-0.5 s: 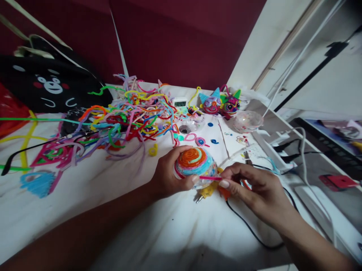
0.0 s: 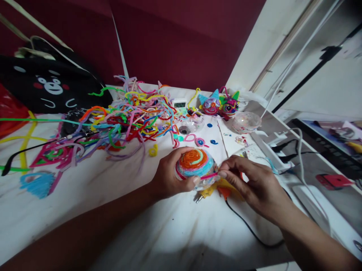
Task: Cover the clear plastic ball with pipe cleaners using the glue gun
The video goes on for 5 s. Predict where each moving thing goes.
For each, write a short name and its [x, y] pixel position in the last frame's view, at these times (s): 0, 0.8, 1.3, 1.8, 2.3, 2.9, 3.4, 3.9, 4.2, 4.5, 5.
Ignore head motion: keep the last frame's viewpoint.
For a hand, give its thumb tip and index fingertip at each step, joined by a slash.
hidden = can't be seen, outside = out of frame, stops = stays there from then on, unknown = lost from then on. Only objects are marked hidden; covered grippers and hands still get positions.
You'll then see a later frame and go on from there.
clear plastic ball with coiled pipe cleaners: [197, 168] [197, 170] [201, 180] [205, 176] [200, 168] [196, 170] [195, 171] [195, 170] [192, 163] [189, 157] [186, 153]
magenta pipe cleaner: [204, 178] [203, 180] [206, 188] [209, 182] hidden hidden hidden hidden hidden hidden hidden
left hand: [198, 178]/[194, 151] [196, 180]/[194, 152] [199, 191]/[202, 160] [202, 184]/[199, 158] [203, 176]/[199, 153] [200, 179]/[197, 155] [197, 179]/[197, 156] [198, 179]/[195, 155] [195, 171]/[190, 146] [189, 157]/[187, 142] [182, 146]/[184, 140]
right hand: [222, 174]/[222, 176] [214, 170]/[217, 171] [216, 180]/[217, 164] [220, 178]/[214, 163] [206, 174]/[209, 156] [206, 177]/[206, 158] [206, 177]/[207, 160] [206, 177]/[210, 158] [217, 169]/[217, 157] [222, 176]/[220, 167] [224, 179]/[220, 172]

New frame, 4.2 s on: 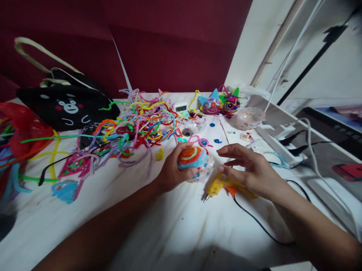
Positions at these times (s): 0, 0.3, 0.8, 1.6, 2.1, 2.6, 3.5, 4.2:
clear plastic ball with coiled pipe cleaners: [195, 163] [192, 157] [188, 154] [178, 147] [182, 147] [182, 146] [189, 154] [193, 158]
yellow glue gun: [222, 184] [222, 184] [222, 184] [221, 181] [224, 178] [225, 172] [244, 163] [236, 170]
left hand: [198, 171]/[192, 147] [191, 158]/[189, 143] [183, 148]/[186, 142] [166, 139]/[186, 140] [169, 139]/[183, 139] [174, 142]/[179, 136] [194, 168]/[184, 138] [199, 170]/[188, 143]
right hand: [219, 167]/[219, 155] [225, 174]/[223, 165] [228, 177]/[225, 170] [233, 185]/[233, 183] [228, 183]/[232, 186] [234, 180]/[231, 177] [239, 175]/[241, 167] [236, 180]/[241, 174]

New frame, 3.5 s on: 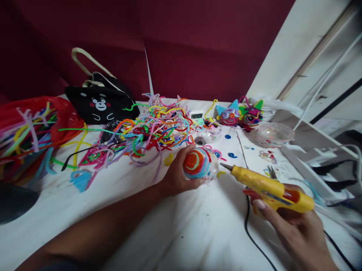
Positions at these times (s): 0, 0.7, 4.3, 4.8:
clear plastic ball with coiled pipe cleaners: [200, 165] [203, 170] stops
yellow glue gun: [266, 189] [256, 197] hidden hidden
left hand: [203, 181]/[197, 146] [209, 185]/[201, 152] [206, 183]/[201, 154] [205, 183]/[200, 154]
right hand: [256, 201]/[259, 191] [253, 206]/[260, 200] unknown

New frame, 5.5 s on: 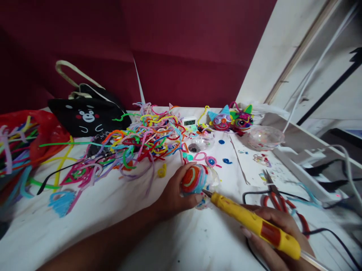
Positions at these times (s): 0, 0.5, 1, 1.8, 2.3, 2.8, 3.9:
yellow glue gun: [250, 222] hidden hidden [255, 219] [257, 220] [262, 216] [261, 223]
left hand: [202, 199]/[195, 165] [200, 199]/[195, 166] [201, 200]/[195, 167] [203, 200]/[198, 169] stops

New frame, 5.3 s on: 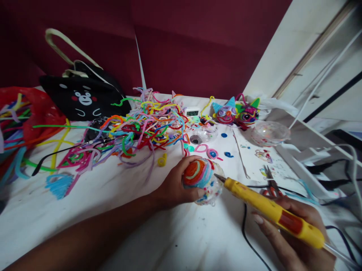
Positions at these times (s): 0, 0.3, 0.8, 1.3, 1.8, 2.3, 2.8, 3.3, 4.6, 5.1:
yellow glue gun: [267, 209] [263, 213] [265, 208] [267, 207] [261, 216] [262, 218] [268, 212] [269, 211] [269, 215] [269, 216]
right hand: [260, 217]/[266, 207] [258, 220]/[266, 209] [259, 216]/[266, 206] [259, 214]/[267, 205] [257, 226]/[264, 212] [255, 228]/[263, 214] [260, 219]/[268, 209] [262, 218]/[269, 208] [261, 221]/[271, 209] [261, 223]/[270, 213]

